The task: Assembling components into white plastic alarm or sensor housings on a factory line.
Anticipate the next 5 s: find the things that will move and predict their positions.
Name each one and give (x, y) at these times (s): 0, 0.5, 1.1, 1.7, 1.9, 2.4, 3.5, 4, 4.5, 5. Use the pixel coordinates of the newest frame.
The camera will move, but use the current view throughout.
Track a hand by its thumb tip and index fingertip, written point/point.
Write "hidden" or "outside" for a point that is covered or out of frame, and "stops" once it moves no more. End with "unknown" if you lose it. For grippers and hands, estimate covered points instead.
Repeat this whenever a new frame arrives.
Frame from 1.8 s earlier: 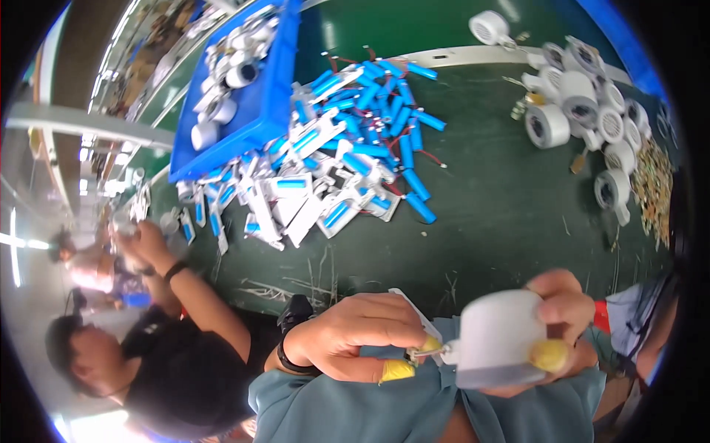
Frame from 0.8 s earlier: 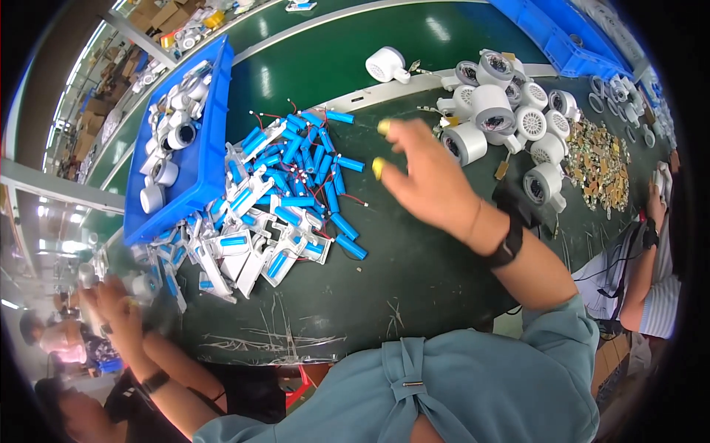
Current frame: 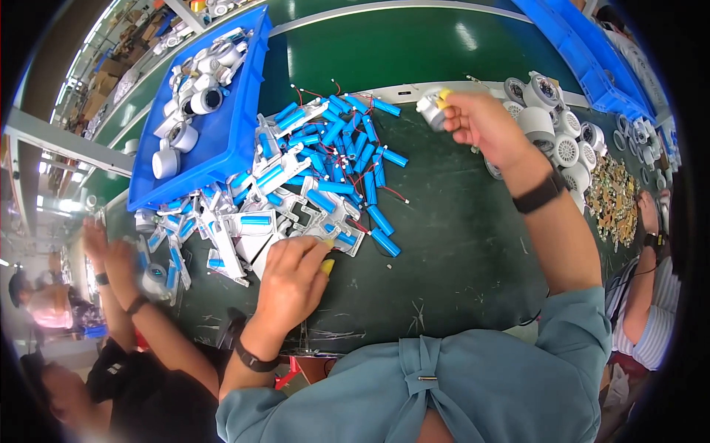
white round housing with grey rim: (434, 107) (445, 220) (438, 234) (436, 235) (437, 233) (434, 235) (433, 240) (432, 241) (433, 239) (440, 252)
white plastic holder with blue battery: (316, 233) (335, 267) (383, 289) (376, 288) (382, 290) (376, 288) (376, 294) (378, 284) (362, 279) (368, 282)
left hand: (317, 270)/(325, 248) (348, 293)/(354, 282) (404, 312)/(413, 301) (397, 308)/(404, 292) (402, 309)/(410, 293) (398, 306)/(402, 295) (405, 308)/(410, 296) (400, 307)/(408, 293) (390, 303)/(392, 282) (397, 308)/(398, 288)
right hand: (443, 98)/(443, 112) (450, 280)/(431, 282) (424, 309)/(422, 313) (426, 307)/(414, 309) (426, 306)/(418, 309) (426, 303)/(416, 305) (424, 303)/(419, 300) (421, 308)/(421, 301) (441, 266)/(455, 213) (434, 280)/(453, 228)

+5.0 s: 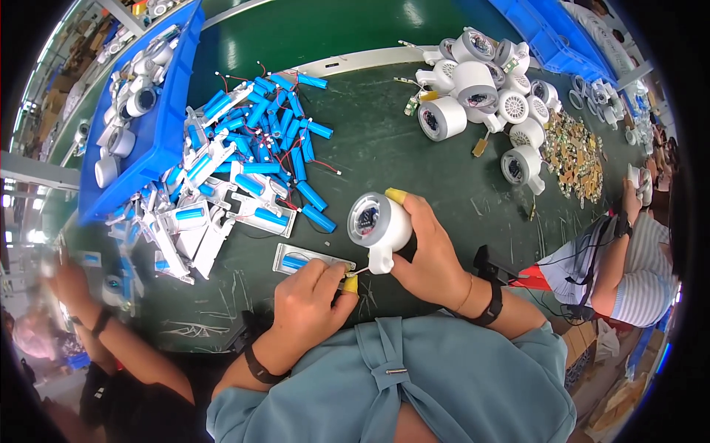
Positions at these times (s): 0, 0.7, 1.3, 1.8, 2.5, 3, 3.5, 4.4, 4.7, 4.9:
white round housing with grey rim: (379, 221) (394, 249) (450, 345) (163, 294) (101, 260) stops
white plastic holder with blue battery: (309, 264) (333, 278) (355, 311) (113, 338) (138, 264) hidden hidden (121, 278) stops
white round housing with grey rim: (520, 165) (520, 165) (520, 165) (520, 165) (520, 165) (520, 165) (511, 163) (418, 193) (423, 184) (423, 183)
left hand: (345, 288)/(342, 266) (358, 305)/(356, 283) (371, 346)/(376, 332) (132, 312)/(126, 299) (147, 249)/(141, 234) (135, 262)/(133, 256) (107, 280)/(103, 268) (328, 280)/(337, 265) (333, 278)/(342, 264) (339, 276)/(346, 262)
right hand: (381, 254)/(392, 195) (387, 275)/(408, 210) (484, 361)/(483, 322) (380, 289)/(374, 240) (392, 271)/(377, 230) (429, 251)/(432, 219) (514, 221)/(515, 213) (397, 241)/(382, 227) (394, 223)/(380, 206) (391, 210)/(379, 206)

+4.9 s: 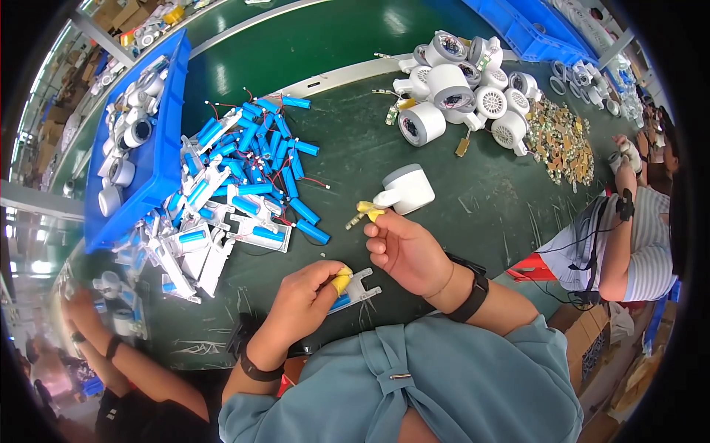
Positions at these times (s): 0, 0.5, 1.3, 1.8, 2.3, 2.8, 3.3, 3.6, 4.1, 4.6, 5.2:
white round housing with grey rim: (408, 188) (391, 216) (390, 221) (390, 221) (388, 223) (390, 221) (389, 222) (389, 223) (386, 223) (401, 255) (462, 341)
white plastic holder with blue battery: (348, 293) (346, 300) (359, 286) (359, 286) (359, 281) (359, 270) (358, 269) (346, 281) (344, 272) (349, 273) (377, 303)
left hand: (336, 284)/(342, 271) (343, 285)/(347, 275) (349, 290)/(355, 278) (352, 294)/(357, 281) (363, 295)/(366, 284) (362, 290)/(365, 277) (359, 290)/(361, 274) (357, 294)/(352, 267) (356, 286)/(354, 264) (365, 300)/(366, 280) (387, 331)/(390, 316)
right hand: (380, 217)/(368, 214) (387, 269)/(375, 263) (377, 285)/(365, 281) (397, 285)/(381, 282) (389, 293)/(380, 296) (385, 282)/(377, 279) (381, 281)/(373, 275) (406, 283)/(402, 268) (390, 251)/(400, 198) (388, 272)/(420, 220) (489, 376)/(493, 345)

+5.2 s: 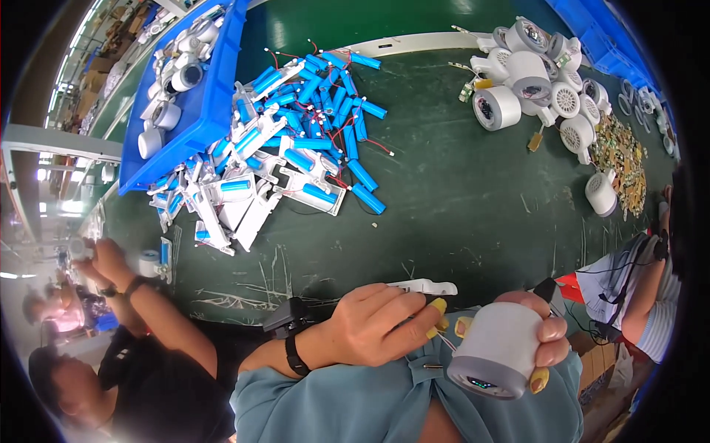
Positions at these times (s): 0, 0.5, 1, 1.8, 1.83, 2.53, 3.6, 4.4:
white round housing with grey rim: (496, 349) (482, 267) (535, 341) (591, 237) (574, 218) (502, 144) (441, 367) (123, 245)
white plastic holder with blue battery: (422, 289) (405, 265) hidden hidden hidden (403, 254) (314, 286) (137, 270)
left hand: (424, 321)/(432, 307) (416, 305)/(422, 282) (416, 326)/(421, 306) (423, 283)/(426, 256) (422, 270)/(425, 246) (385, 234)/(398, 223) (380, 344)/(394, 232) (133, 240)/(126, 231)
right hand: (511, 393)/(524, 362) (436, 283)/(497, 251) (474, 352)/(503, 319) (459, 272)/(500, 219) (447, 251)/(494, 193) (418, 199)/(458, 130) (495, 302)/(412, 305) (412, 245)/(395, 243)

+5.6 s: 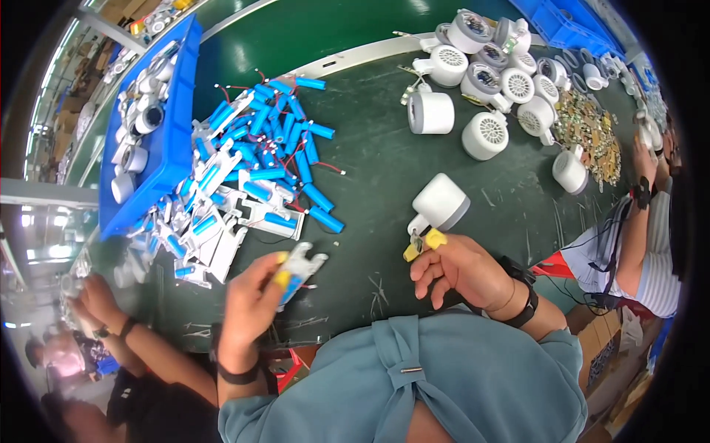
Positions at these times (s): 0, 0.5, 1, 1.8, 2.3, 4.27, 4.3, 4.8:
white round housing with grey rim: (442, 202) (438, 201) (440, 199) (405, 211) (401, 206) (391, 200) (391, 200) (378, 200)
white plastic holder with blue battery: (295, 275) (307, 273) (312, 268) (361, 276) (361, 276) (334, 270) stops
left hand: (275, 279)/(277, 260) (288, 288)/(290, 264) (295, 277)/(305, 263) (347, 276)/(353, 259) (346, 272)/(351, 258) (351, 267)/(348, 250) (350, 266)/(348, 250) (340, 264)/(341, 248)
right hand: (432, 244)/(412, 256) (418, 247)/(403, 258) (408, 246)/(395, 250) (381, 265)/(371, 273) (382, 266)/(368, 266) (386, 269)/(392, 250) (392, 264)/(402, 240) (388, 231)/(401, 176)

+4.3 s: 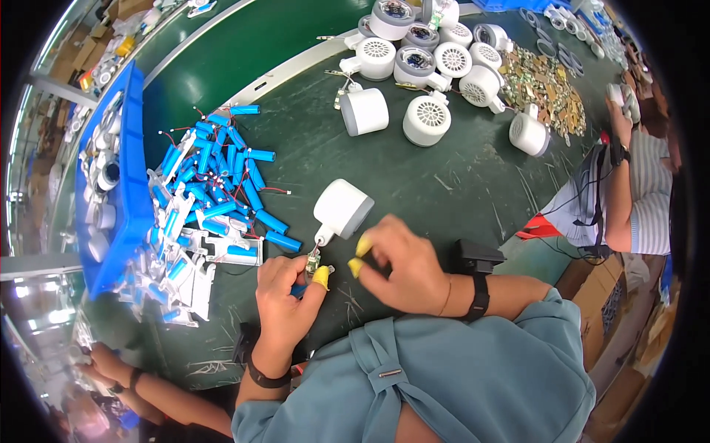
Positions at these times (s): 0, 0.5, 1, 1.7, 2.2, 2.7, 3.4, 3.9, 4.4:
white round housing with grey rim: (343, 208) (331, 211) (332, 212) (337, 217) (415, 266) (510, 386) (342, 218) stops
white plastic holder with blue battery: (304, 286) (300, 284) (297, 283) (307, 289) (345, 303) (386, 341) (349, 302) stops
left hand: (320, 280)/(313, 264) (310, 279)/(307, 264) (310, 279)/(306, 264) (320, 286)/(314, 268) (366, 323)/(352, 313) (390, 355)/(394, 356) (333, 288)/(339, 274) stops
right hand: (359, 270)/(362, 245) (349, 238)/(347, 182) (347, 245)/(346, 190) (354, 249)/(342, 197) (458, 257)/(427, 225) (500, 268)/(441, 241) (351, 254)/(337, 191) unknown

